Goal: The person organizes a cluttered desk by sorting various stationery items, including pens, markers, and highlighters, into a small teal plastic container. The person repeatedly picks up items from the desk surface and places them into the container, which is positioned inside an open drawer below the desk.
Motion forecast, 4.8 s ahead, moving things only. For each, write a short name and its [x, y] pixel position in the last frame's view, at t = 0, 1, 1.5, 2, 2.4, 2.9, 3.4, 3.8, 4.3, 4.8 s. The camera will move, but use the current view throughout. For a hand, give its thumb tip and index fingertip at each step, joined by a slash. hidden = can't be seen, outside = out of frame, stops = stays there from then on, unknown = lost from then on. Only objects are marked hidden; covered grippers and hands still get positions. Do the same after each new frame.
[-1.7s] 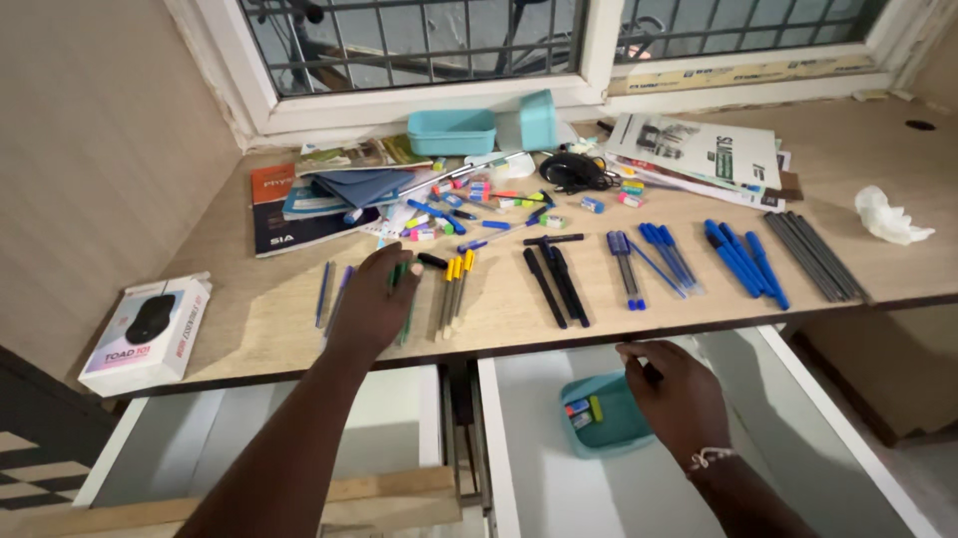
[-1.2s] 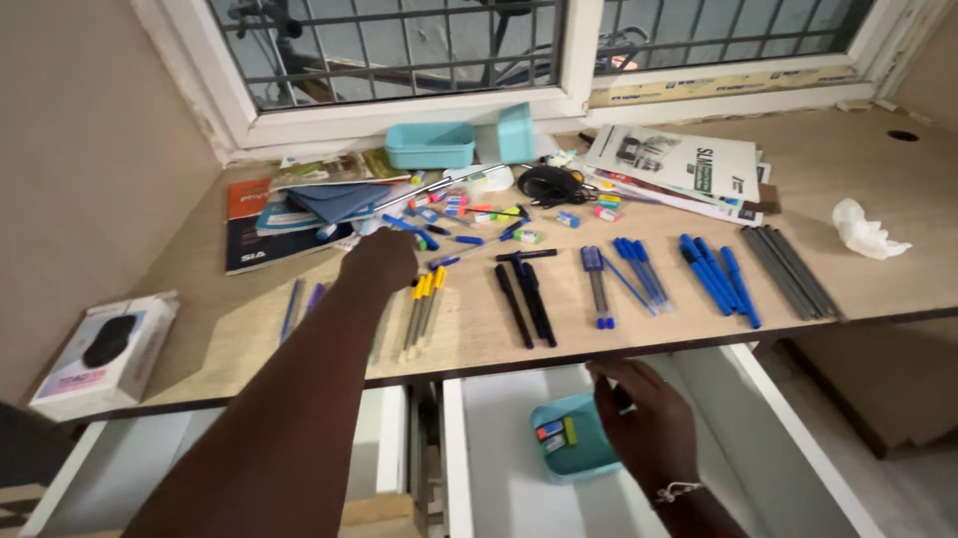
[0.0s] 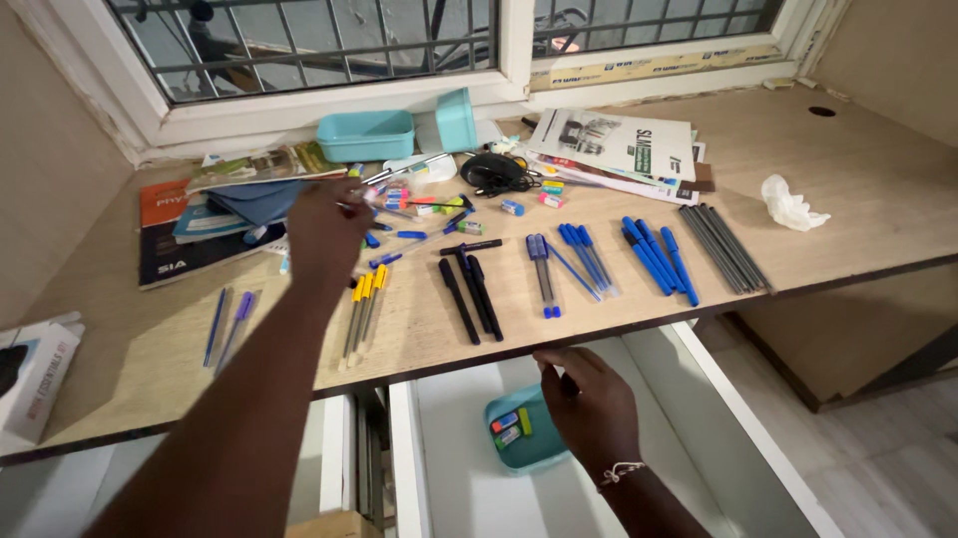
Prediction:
white eraser with pink sleeve: [355, 202] [572, 359] [557, 402] hidden hidden hidden [561, 427] stops
left hand: [365, 211]/[361, 187] [568, 368]/[565, 356] [521, 401]/[513, 392] [513, 416]/[528, 402] [521, 435]/[533, 411] [525, 438]/[534, 407] [490, 330]/[500, 334] [428, 253]/[432, 249] [425, 249]/[437, 247] [416, 247]/[432, 242]
right hand: [543, 369]/[541, 355] [566, 389]/[568, 338] [567, 423]/[563, 391] [583, 438]/[579, 424] [583, 432]/[579, 426] [582, 424]/[575, 418] [568, 413]/[568, 408] [561, 396]/[563, 397] [527, 259]/[530, 259] [481, 230]/[486, 215]

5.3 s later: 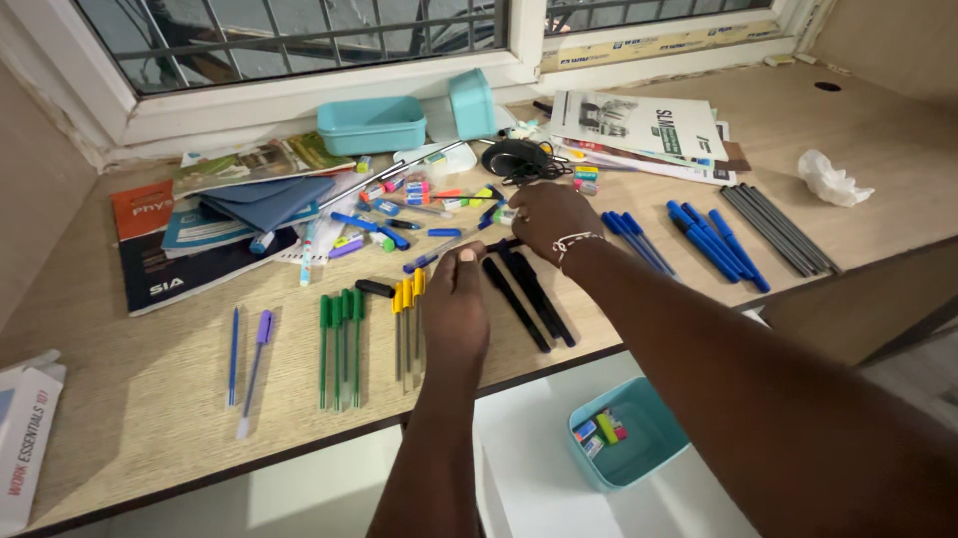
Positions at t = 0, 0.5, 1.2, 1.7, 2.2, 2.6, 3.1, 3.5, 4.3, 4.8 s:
white eraser with green sleeve: [506, 215] [589, 232] [641, 400] hidden hidden hidden hidden hidden [628, 428] [628, 428]
left hand: [466, 254]/[481, 250] [472, 254]/[483, 251] [479, 260]/[483, 259] [476, 262]/[483, 263] [481, 261]/[484, 264] [492, 266]/[490, 273] [495, 267]/[490, 268] [499, 265]/[489, 271] [497, 267]/[490, 271] [501, 269]/[494, 263]
right hand: [516, 222]/[514, 206] [591, 241]/[591, 220] [652, 417]/[651, 398] [650, 444]/[653, 443] [654, 450]/[646, 452] [650, 456]/[643, 452] [648, 455]/[664, 467] [631, 456]/[653, 470] [611, 280]/[626, 217] [611, 269]/[614, 216]

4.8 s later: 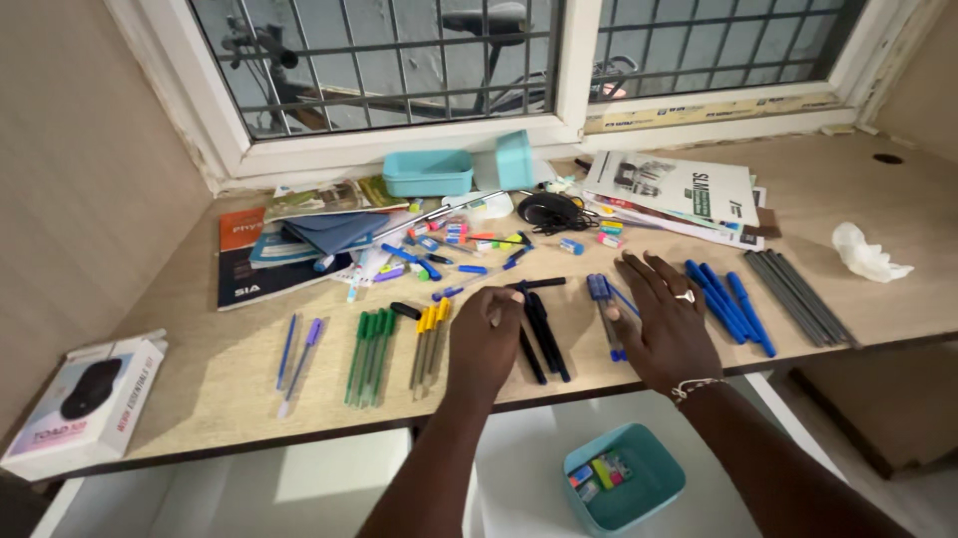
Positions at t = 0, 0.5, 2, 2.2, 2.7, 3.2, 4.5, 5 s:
small white eraser: [395, 263] hidden [548, 313] [625, 411] [637, 444] [633, 449] hidden hidden
left hand: [514, 301]/[510, 295] [414, 265]/[418, 247] [568, 345]/[555, 327] [652, 422]/[641, 406] [635, 468]/[627, 427] [617, 486]/[624, 450] [618, 510]/[618, 480] [611, 507]/[616, 479]
right hand: [611, 311]/[621, 264] [612, 304]/[617, 269] [630, 321]/[628, 290] [648, 355]/[644, 328] [656, 457]/[658, 432] [656, 473]/[651, 455] [685, 516]/[695, 527] [687, 514]/[678, 516]

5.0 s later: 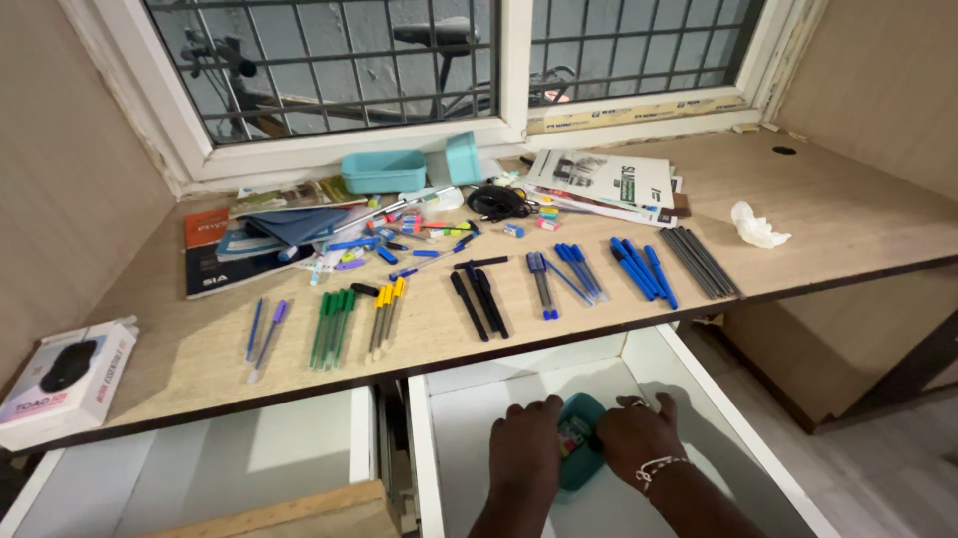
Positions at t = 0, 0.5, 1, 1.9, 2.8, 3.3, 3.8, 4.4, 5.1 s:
eraser with blue sleeve: [513, 230] [513, 230] [513, 230] [513, 225] [524, 220] [589, 293] [570, 381] [541, 444] [535, 444]
left hand: [548, 437]/[554, 416] [499, 321]/[467, 282] [498, 292]/[451, 257] [504, 270]/[472, 233] [503, 272]/[477, 235] [498, 270]/[475, 235] [491, 282]/[464, 246] [494, 302]/[460, 261] [495, 300]/[460, 262]
right hand: [615, 441]/[609, 447] [618, 402]/[591, 407] [616, 373]/[590, 372] [519, 235]/[512, 222] [534, 230]/[530, 229] [592, 317]/[591, 305] [590, 397]/[589, 385] [562, 446]/[553, 438] [558, 443]/[548, 434]

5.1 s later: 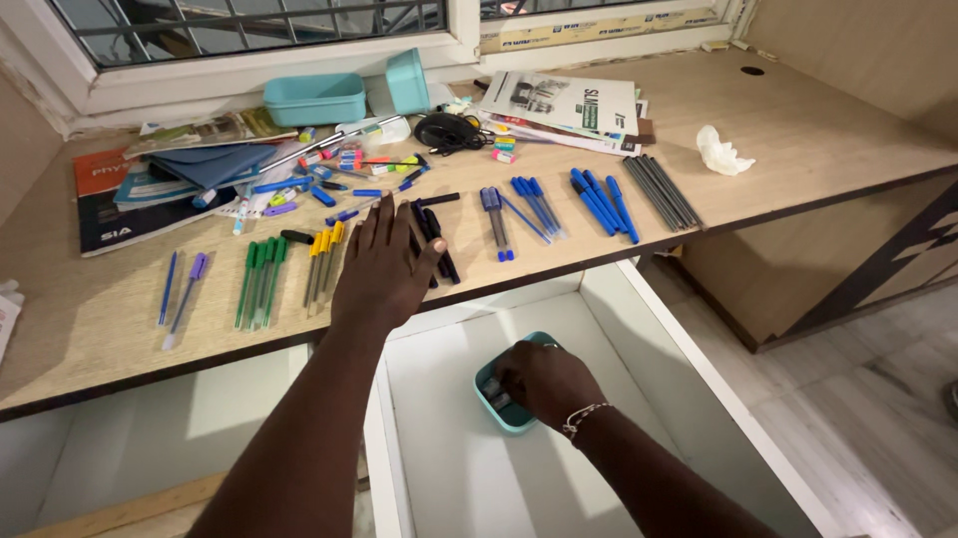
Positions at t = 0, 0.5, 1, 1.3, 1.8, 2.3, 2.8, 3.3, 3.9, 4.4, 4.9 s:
pink and green eraser: [501, 155] [501, 155] [501, 155] [501, 155] [501, 155] [501, 155] [501, 155] [509, 161] [508, 166] [515, 135] [565, 256]
left hand: [441, 243]/[402, 202] [440, 244]/[401, 201] [441, 238]/[400, 198] [441, 240]/[400, 199] [433, 232]/[388, 195] [467, 175]/[441, 142] [501, 163]/[516, 152] [501, 166]/[511, 161] [498, 176]/[505, 166] [516, 157]/[520, 128] [557, 282]/[563, 249]
right hand: [515, 388]/[505, 379] [503, 372]/[507, 370] [545, 260]/[541, 244] [545, 211]/[540, 174] [531, 207]/[543, 163] [525, 206]/[541, 165] [521, 211]/[537, 172] [520, 208]/[540, 169] [520, 206]/[544, 166] [528, 206]/[548, 164] [525, 219]/[544, 165]

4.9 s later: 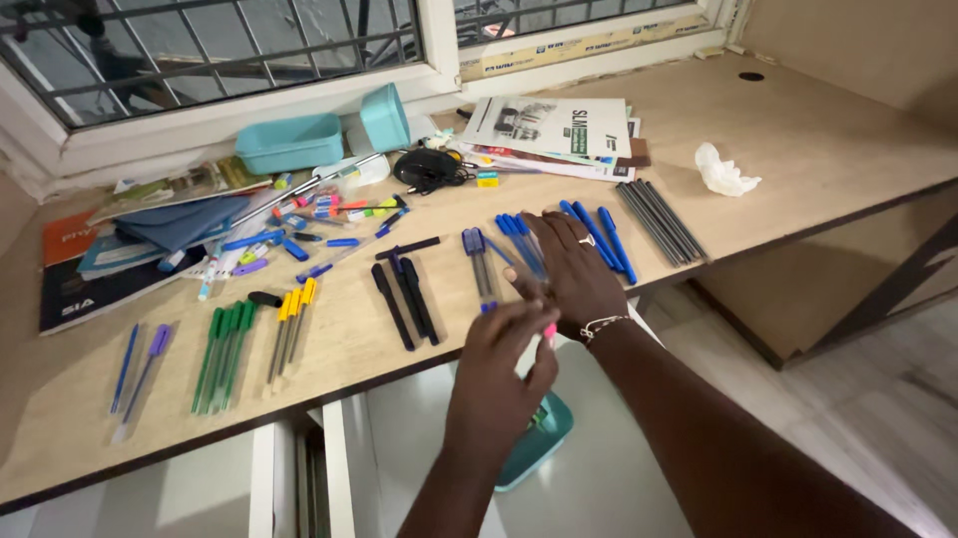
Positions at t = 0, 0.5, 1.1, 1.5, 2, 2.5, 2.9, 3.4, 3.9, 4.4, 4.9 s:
pink and green eraser: [549, 330] [542, 401] [529, 449] [523, 459] [511, 454] [500, 450] stops
left hand: [547, 348]/[551, 313] [541, 424]/[548, 398] [531, 458]/[521, 451] [517, 471]/[508, 450] [519, 489]/[505, 415] [510, 475]/[488, 443] [501, 483]/[488, 446] [499, 501]/[478, 455] [491, 453]/[478, 428] [503, 371]/[495, 363] [416, 299]/[372, 264]
right hand: [511, 273]/[529, 212] [524, 299]/[534, 239] [553, 396]/[543, 360] [567, 388]/[559, 357] [567, 390]/[558, 361] [568, 390]/[558, 360] [568, 391]/[558, 362] [567, 394]/[558, 363] [571, 399]/[556, 383] [564, 387]/[561, 392] [562, 375]/[555, 388]

